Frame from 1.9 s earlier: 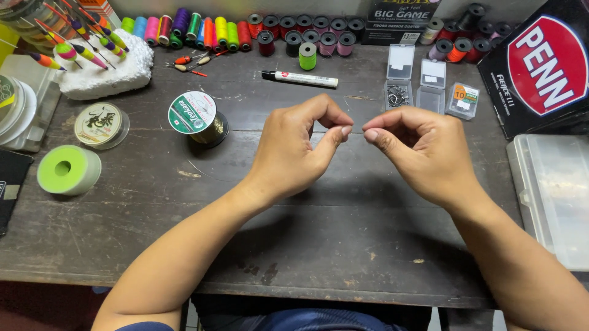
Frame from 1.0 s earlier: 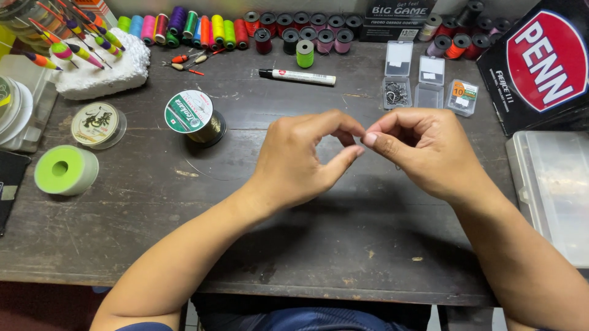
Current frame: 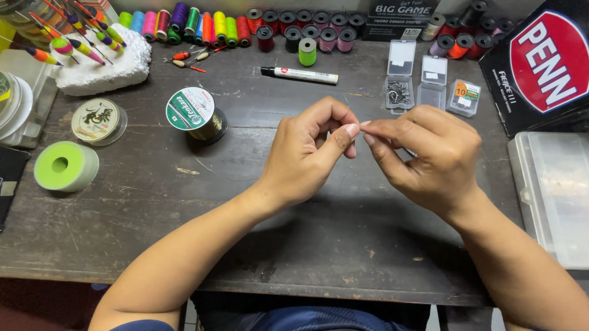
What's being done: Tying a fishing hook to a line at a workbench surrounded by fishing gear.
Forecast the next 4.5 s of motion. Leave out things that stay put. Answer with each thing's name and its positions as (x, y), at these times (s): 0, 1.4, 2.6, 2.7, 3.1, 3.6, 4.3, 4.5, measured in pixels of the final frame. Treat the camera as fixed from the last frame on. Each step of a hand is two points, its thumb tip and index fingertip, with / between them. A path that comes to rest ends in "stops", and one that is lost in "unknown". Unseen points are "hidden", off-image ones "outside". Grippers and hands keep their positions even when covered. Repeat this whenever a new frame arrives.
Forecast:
small metal fishing hook: hidden hidden (384, 181) (383, 173) (386, 170) (391, 166) hidden hidden
thin clear fishing line: (360, 128) (369, 130) (364, 129) (365, 129) (357, 136) (374, 138) (361, 131) (359, 135)
left hand: (356, 126)/(355, 135) (352, 132)/(355, 136) (351, 125)/(355, 128) (352, 126)/(355, 129) (349, 129)/(350, 134) (365, 143)/(370, 133) (351, 128)/(353, 135) (352, 130)/(350, 136)
right hand: (369, 127)/(366, 127) (377, 134)/(379, 129) (374, 139)/(368, 119) (364, 147)/(364, 122) (357, 148)/(359, 141) (379, 133)/(376, 140) (367, 131)/(366, 127) (364, 139)/(365, 139)

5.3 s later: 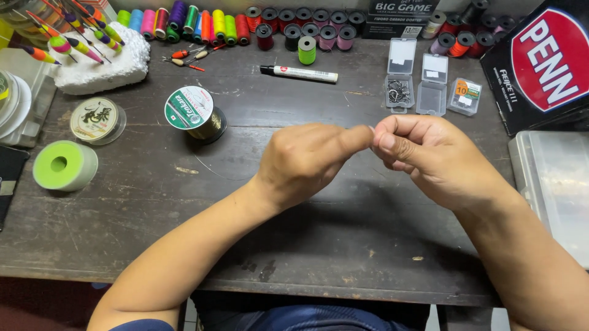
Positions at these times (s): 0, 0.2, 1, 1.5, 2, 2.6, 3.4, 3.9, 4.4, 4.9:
small metal fishing hook: hidden (385, 178) (380, 171) (377, 166) hidden hidden hidden (384, 178) (377, 178) hidden
thin clear fishing line: (373, 134) (372, 140) (366, 130) (360, 134) (371, 136) (369, 130) (365, 134) (370, 143) (368, 136) (368, 130)
left hand: (346, 132)/(367, 136) (351, 139)/(370, 139) (351, 132)/(353, 129) (345, 137)/(351, 131) (363, 140)/(364, 135) (351, 132)/(351, 137) (357, 135)/(355, 139) (357, 140)/(368, 134) (351, 136)/(361, 136) (351, 133)/(352, 134)
right hand: (380, 137)/(378, 150) (381, 136)/(380, 151) (364, 136)/(367, 122) (365, 145)/(365, 146) (380, 134)/(377, 141) (371, 140)/(371, 110) (369, 130)/(369, 130) (382, 142)/(377, 150) (381, 142)/(377, 150) (369, 141)/(371, 119)

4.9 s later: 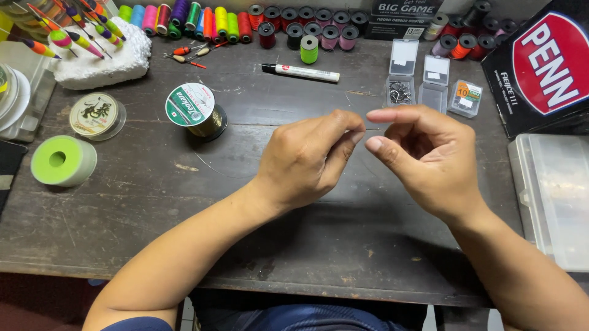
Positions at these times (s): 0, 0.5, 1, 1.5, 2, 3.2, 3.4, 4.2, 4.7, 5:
thin clear fishing line: (370, 130) (362, 135) (375, 139) (367, 130) (364, 133) (366, 135) (366, 137) (358, 151) (376, 124) (381, 120)
left hand: (352, 133)/(354, 133) (353, 132)/(353, 132) (366, 141)/(369, 136) (355, 132)/(351, 133) (357, 131)/(354, 136) (348, 128)/(356, 131) (352, 130)/(358, 131) (354, 145)/(354, 150) (337, 133)/(340, 144) (336, 135)/(341, 144)
right hand: (370, 141)/(373, 119) (367, 141)/(367, 138) (383, 136)/(383, 149) (368, 141)/(368, 113) (370, 138)/(371, 139) (376, 136)/(375, 145) (376, 138)/(375, 146) (353, 157)/(355, 154) (405, 104)/(411, 100) (442, 77)/(443, 78)

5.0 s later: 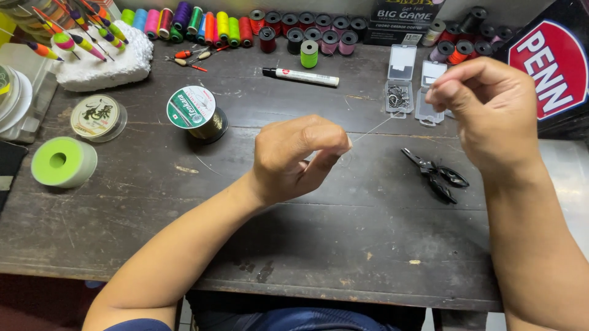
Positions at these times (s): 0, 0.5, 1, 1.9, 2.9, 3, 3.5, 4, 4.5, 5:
thin clear fishing line: (382, 124) (393, 149) (398, 139) (364, 163) (362, 168) (363, 167) (368, 152) (365, 145) (383, 135) (385, 138)
left hand: (338, 139)/(343, 147) (339, 140)/(343, 149) (332, 128)/(335, 137) (358, 159)/(358, 164) (358, 166)/(359, 167) (358, 162)/(359, 166) (356, 151)/(360, 156) (359, 145)/(358, 149) stops
right hand: (441, 83)/(442, 84) (502, 121)/(499, 116) (510, 139)/(529, 101) (372, 172)/(394, 154) (371, 167)/(392, 159) (373, 166)/(392, 160) (368, 161)/(376, 141) (368, 150)/(375, 145) (435, 108)/(433, 109) (411, 133)/(410, 127)

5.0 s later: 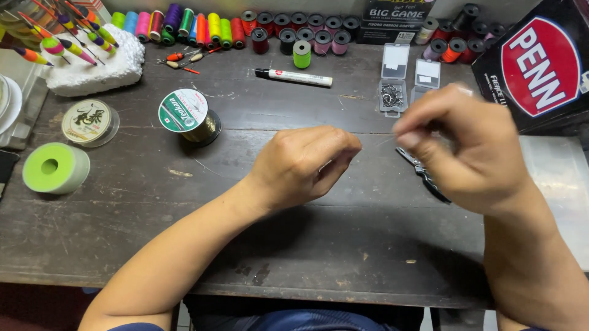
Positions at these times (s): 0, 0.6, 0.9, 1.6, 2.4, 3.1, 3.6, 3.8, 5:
small metal fishing hook: hidden hidden (364, 199) (360, 194) (364, 161) (367, 135) hidden hidden hidden
thin clear fishing line: (377, 140) (369, 145) (372, 149) (366, 154) (369, 147) (358, 137) (344, 137) (349, 119) (362, 123)
left hand: (348, 146)/(352, 149) (350, 150)/(355, 150) (351, 152)/(357, 151) (356, 159)/(357, 158) (364, 151)/(362, 157) (356, 137)/(353, 141) (344, 120)/(341, 127) (341, 116)/(336, 124) (338, 115)/(334, 121)
right hand: (403, 134)/(402, 128) (381, 140)/(383, 142) (380, 138)/(386, 138) (367, 147)/(376, 143) (367, 140)/(376, 138) (362, 157)/(357, 129) (349, 158)/(391, 120) (408, 162)/(434, 128) (421, 124)/(429, 139)

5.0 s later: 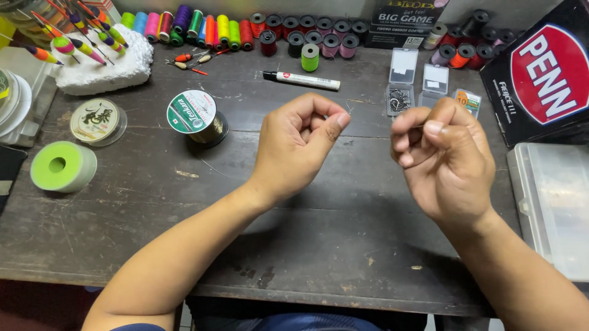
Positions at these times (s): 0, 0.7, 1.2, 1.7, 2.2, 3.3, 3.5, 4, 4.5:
small metal fishing hook: hidden (350, 152) (346, 146) hidden hidden hidden (377, 134) hidden hidden
thin clear fishing line: (370, 127) (366, 137) (368, 136) (372, 134) (371, 132) (375, 133) (383, 137) (363, 137) (356, 137)
left hand: (346, 118)/(342, 125) (355, 130)/(356, 134) (352, 127)/(352, 130) (354, 128)/(355, 133) (341, 115)/(341, 115) (319, 88)/(262, 120) (320, 109)/(267, 128) (289, 135)/(276, 139) (275, 135)/(266, 136)
right hand: (429, 129)/(437, 145) (376, 142)/(380, 138) (380, 141)/(385, 133) (386, 140)/(392, 137) (393, 140)/(401, 134) (435, 119)/(440, 120) (434, 131)/(438, 129) (428, 141)/(430, 141) (417, 149)/(422, 150)

